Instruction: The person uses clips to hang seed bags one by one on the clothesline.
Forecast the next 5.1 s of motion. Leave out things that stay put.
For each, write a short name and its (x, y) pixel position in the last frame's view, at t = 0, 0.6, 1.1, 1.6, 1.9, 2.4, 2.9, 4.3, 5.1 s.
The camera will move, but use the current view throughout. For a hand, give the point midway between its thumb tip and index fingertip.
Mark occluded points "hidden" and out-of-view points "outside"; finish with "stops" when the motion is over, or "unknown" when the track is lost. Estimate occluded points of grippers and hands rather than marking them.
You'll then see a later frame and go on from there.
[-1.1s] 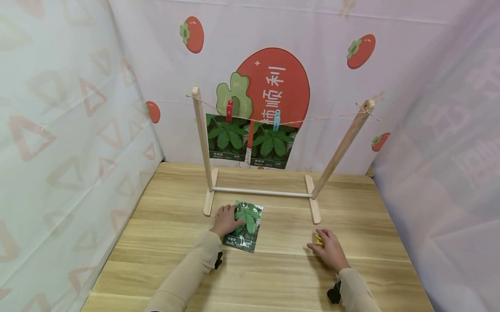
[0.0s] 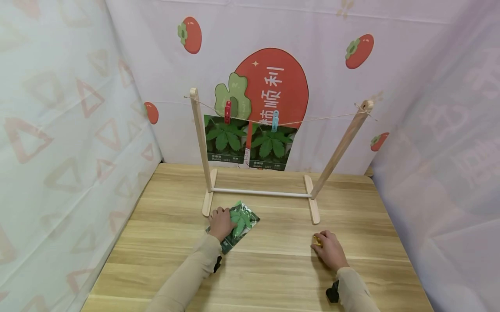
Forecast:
green seed bag: (236, 227) (234, 233) (234, 232) (235, 226) (237, 218) (240, 212) (242, 209) (248, 195) (255, 185)
yellow clip: (316, 241) (317, 239) (317, 238) (317, 235) (315, 230) (315, 221) (314, 215) (315, 192) (318, 176)
left hand: (233, 219) (228, 221) (227, 219) (227, 213) (227, 210) (229, 205) (230, 203) (234, 189) (240, 179)
right hand: (314, 243) (313, 243) (314, 242) (314, 236) (313, 231) (312, 222) (313, 217) (316, 193) (322, 175)

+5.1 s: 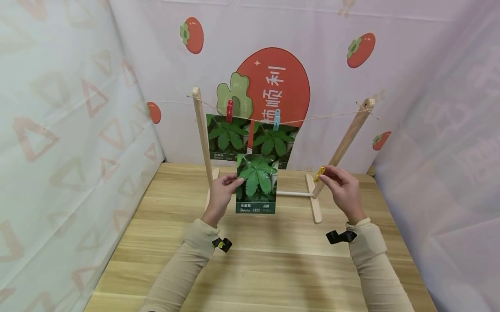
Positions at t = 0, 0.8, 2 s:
green seed bag: (257, 184) (270, 174) (306, 163)
yellow clip: (320, 174) (331, 150) (329, 110)
left hand: (242, 178) (255, 168) (291, 158)
right hand: (323, 173) (335, 147) (334, 100)

